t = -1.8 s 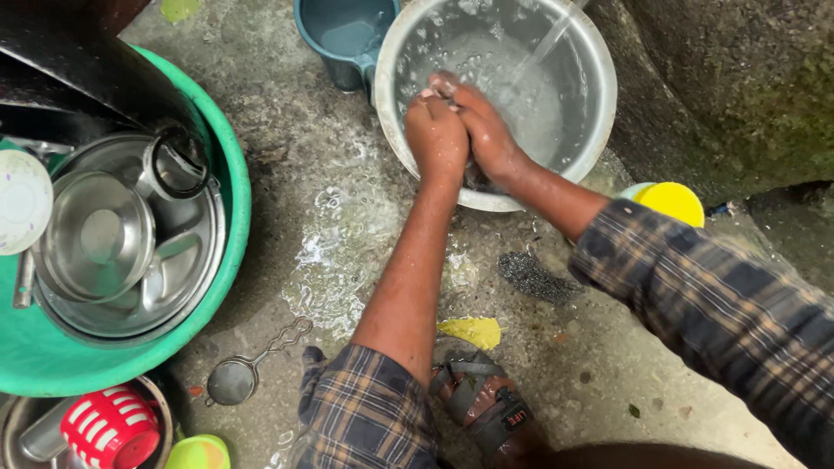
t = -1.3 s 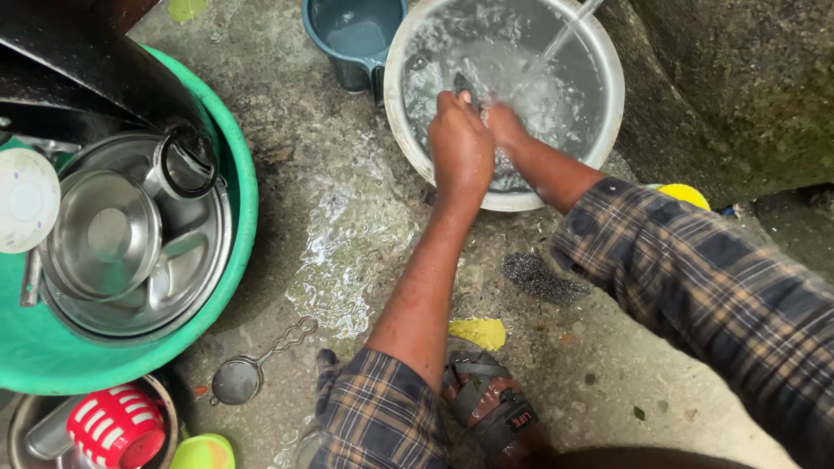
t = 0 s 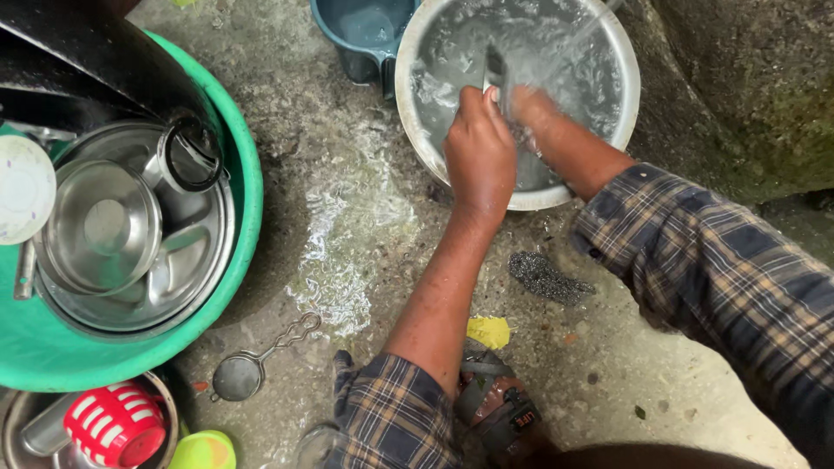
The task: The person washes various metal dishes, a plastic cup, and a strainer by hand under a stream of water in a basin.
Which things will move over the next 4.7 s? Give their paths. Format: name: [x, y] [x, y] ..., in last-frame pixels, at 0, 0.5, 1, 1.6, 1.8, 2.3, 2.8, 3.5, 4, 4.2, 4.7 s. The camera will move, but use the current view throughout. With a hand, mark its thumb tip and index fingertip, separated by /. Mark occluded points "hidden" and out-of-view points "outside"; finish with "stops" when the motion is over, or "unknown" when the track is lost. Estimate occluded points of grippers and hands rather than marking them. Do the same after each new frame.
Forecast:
small fluted steel bowl: [495, 78] [472, 76] [492, 85] [523, 106] [530, 122] [157, 189] [33, 264] [57, 255] stops
red and white plastic mug: [115, 423] [115, 423] [115, 423] [115, 423] [115, 423] [115, 423] [115, 423] [97, 407] [279, 370] [368, 338] [529, 132]
left hand: [490, 95]/[487, 104] [476, 106]/[468, 103] [481, 95]/[473, 99] [501, 122]/[499, 135] [521, 143]/[501, 149] [93, 225]/[76, 231] [64, 322]/[10, 314] [143, 383]/[65, 413] [270, 372]/[241, 311] [377, 360]/[332, 271] [503, 168]/[510, 89]
right hand: [500, 92]/[505, 101] [531, 57]/[510, 77] [564, 85]/[535, 88] [523, 60]/[507, 60] [525, 41]/[496, 40] [366, 185]/[359, 193] [351, 337]/[346, 300] [403, 357]/[384, 326] [430, 309]/[403, 267] [487, 258]/[456, 213] [529, 102]/[515, 99]

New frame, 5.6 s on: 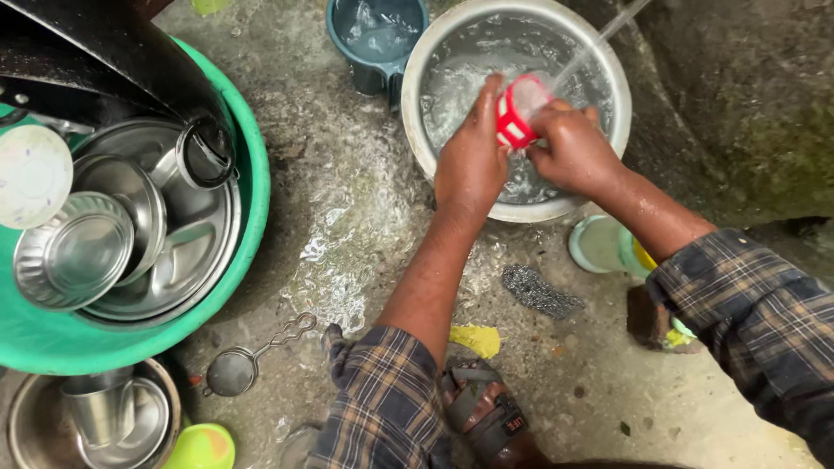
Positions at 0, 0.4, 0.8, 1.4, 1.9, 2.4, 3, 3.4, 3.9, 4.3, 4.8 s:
red and white plastic mug: [523, 112] [522, 137] [509, 145] [516, 135] [518, 147] [525, 128] [514, 130] [533, 111] [545, 100] [531, 113] [533, 91]
left hand: [500, 150]/[491, 78] [523, 170]/[508, 97] [492, 166]/[510, 111] [509, 173]/[513, 91] [507, 175]/[513, 118] [499, 165]/[519, 97] [503, 158]/[504, 94] [492, 164]/[506, 95] [496, 169]/[491, 77] [505, 171]/[491, 85] [504, 172]/[486, 84]
right hand: [537, 153]/[539, 145] [525, 172]/[518, 168] [505, 193]/[484, 173] [520, 172]/[507, 157] [525, 178]/[497, 162] [540, 173]/[522, 165] [519, 153]/[496, 131] [536, 144]/[534, 139] [552, 149]/[559, 138] [544, 161]/[549, 145] [541, 139]/[542, 119]

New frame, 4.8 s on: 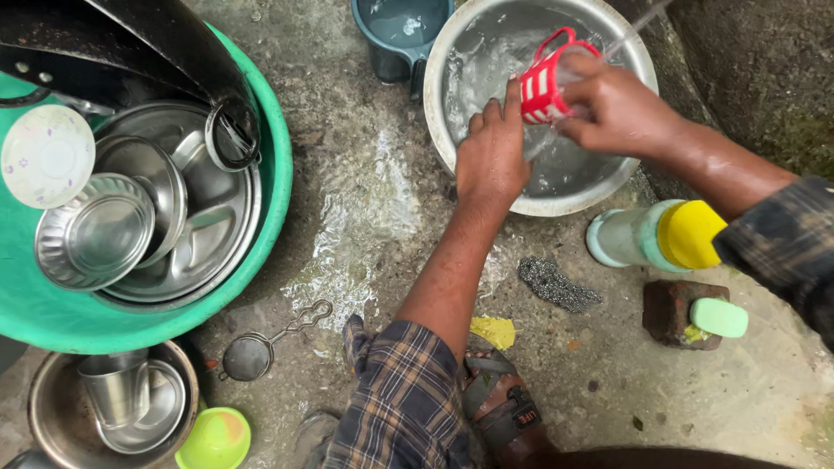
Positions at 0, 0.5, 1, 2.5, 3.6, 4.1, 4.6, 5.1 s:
red and white plastic mug: [556, 83] [573, 62] [580, 31] [505, 94] [519, 117] [518, 111] [544, 99] [560, 89]
left hand: [521, 165]/[509, 74] [513, 152]/[498, 82] [521, 133]/[503, 80] [517, 74]/[529, 74] [524, 93]/[533, 99] [496, 85]/[516, 96] [513, 96]/[528, 115] [507, 97]/[519, 110]
right hand: [562, 132]/[563, 113] [604, 83]/[580, 59] [674, 0]/outside [518, 114]/[505, 107] [517, 128]/[507, 117] [524, 110]/[512, 108] [545, 129]/[545, 116] [555, 130]/[547, 119]

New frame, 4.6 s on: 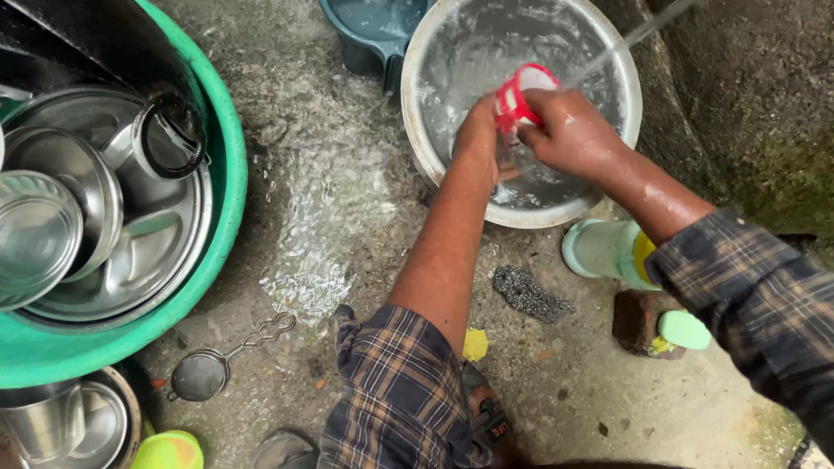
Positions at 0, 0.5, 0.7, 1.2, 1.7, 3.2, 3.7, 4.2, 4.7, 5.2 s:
red and white plastic mug: [525, 99] [544, 91] [535, 105] [524, 103] [531, 90] outside stops
small metal tea strainer: [199, 375] [199, 375] [199, 375] [199, 375] [199, 375] [199, 375] [263, 341] [335, 260] [385, 219] [507, 92]
left hand: [492, 94]/[507, 113] [486, 94]/[498, 108] [491, 92]/[510, 113] [474, 81]/[483, 62] [572, 195]/[523, 29] outside/[164, 442] outside/[233, 398] [252, 388]/[246, 363] [311, 400]/[314, 382] [478, 265]/[468, 226]
right hand: [525, 131]/[526, 117] [536, 132]/[527, 121] [536, 143]/[536, 140] [566, 78]/[546, 84] [575, 59]/[499, 61] [300, 338]/[299, 324] [313, 321]/[302, 307] [382, 284]/[385, 283] [435, 252]/[436, 266] [545, 120]/[545, 104]

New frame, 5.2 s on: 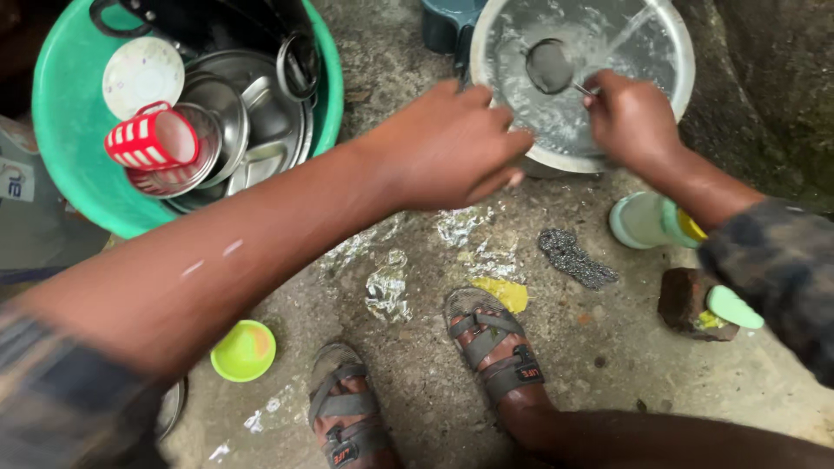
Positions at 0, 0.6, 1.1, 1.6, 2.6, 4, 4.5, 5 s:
small metal tea strainer: [550, 66] [571, 105] [588, 142] [611, 104] [603, 33] [623, 20] [634, 43] [669, 130]
left hand: [508, 180]/[503, 151] [533, 134]/[509, 137] [536, 134]/[512, 145] [539, 137]/[514, 145] [542, 138]/[517, 139] stops
right hand: [588, 98]/[588, 85] [595, 135]/[600, 112] [600, 192]/[584, 208] [615, 164]/[604, 181] [618, 84]/[616, 107] [629, 72]/[621, 100] [631, 112]/[621, 135] [640, 185]/[632, 198]

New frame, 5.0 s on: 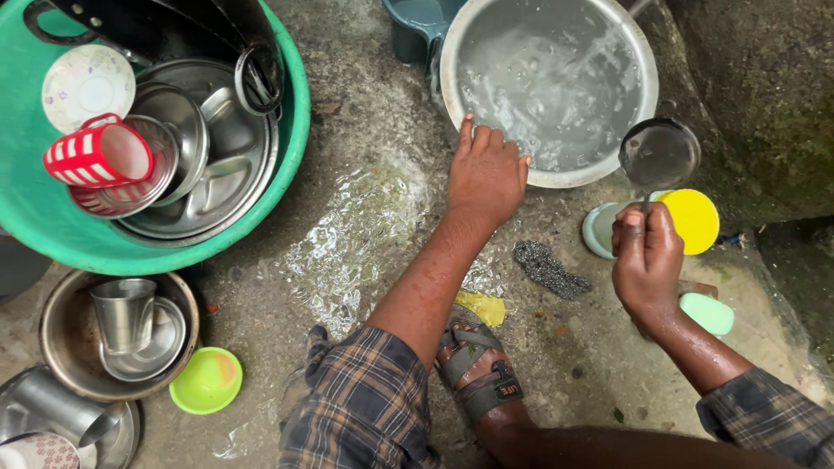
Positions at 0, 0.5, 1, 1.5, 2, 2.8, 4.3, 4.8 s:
small metal tea strainer: [659, 155] [588, 137] [381, 153] [209, 269] [193, 163] [210, 116] stops
brown-rimmed metal bowl with steel tumbler and dish: [120, 332] [120, 332] [120, 332] [120, 332] [120, 332] [120, 332] [174, 363] [174, 354]
perforated steel skimmer spoon: hidden hidden hidden hidden hidden hidden [255, 295] [313, 276]
left hand: [527, 159]/[503, 152] [560, 174]/[529, 156] [391, 176]/[402, 182] [201, 304]/[227, 295] [190, 184]/[199, 180] [144, 329]/[128, 323] [133, 336]/[129, 313] [167, 320]/[142, 294]
right hand: [630, 211]/[621, 222] [585, 208]/[576, 224] [419, 249]/[412, 253] [364, 393]/[327, 362] [320, 304]/[301, 295] [314, 302]/[300, 296] [256, 295]/[230, 283] [308, 243]/[274, 235]

